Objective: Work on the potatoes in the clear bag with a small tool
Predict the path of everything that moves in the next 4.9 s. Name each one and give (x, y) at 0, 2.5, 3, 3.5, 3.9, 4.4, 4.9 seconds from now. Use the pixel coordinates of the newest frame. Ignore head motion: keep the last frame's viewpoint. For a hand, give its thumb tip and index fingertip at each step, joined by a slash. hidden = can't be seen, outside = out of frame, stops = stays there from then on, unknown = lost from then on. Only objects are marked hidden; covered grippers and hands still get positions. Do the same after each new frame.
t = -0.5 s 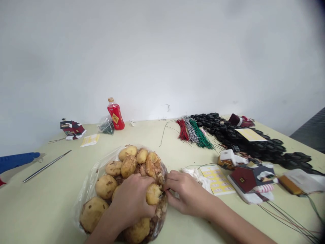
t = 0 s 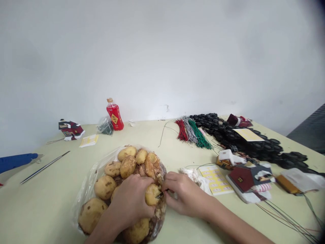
small metal blade tool: (161, 195) (164, 186) (163, 185) (161, 192) (159, 192) hidden hidden
right hand: (166, 191)/(164, 195) (166, 188)/(166, 194) (167, 186)/(166, 192) (167, 190)/(165, 196) (166, 190)/(165, 197) (167, 186)/(167, 195) (168, 183)/(168, 191)

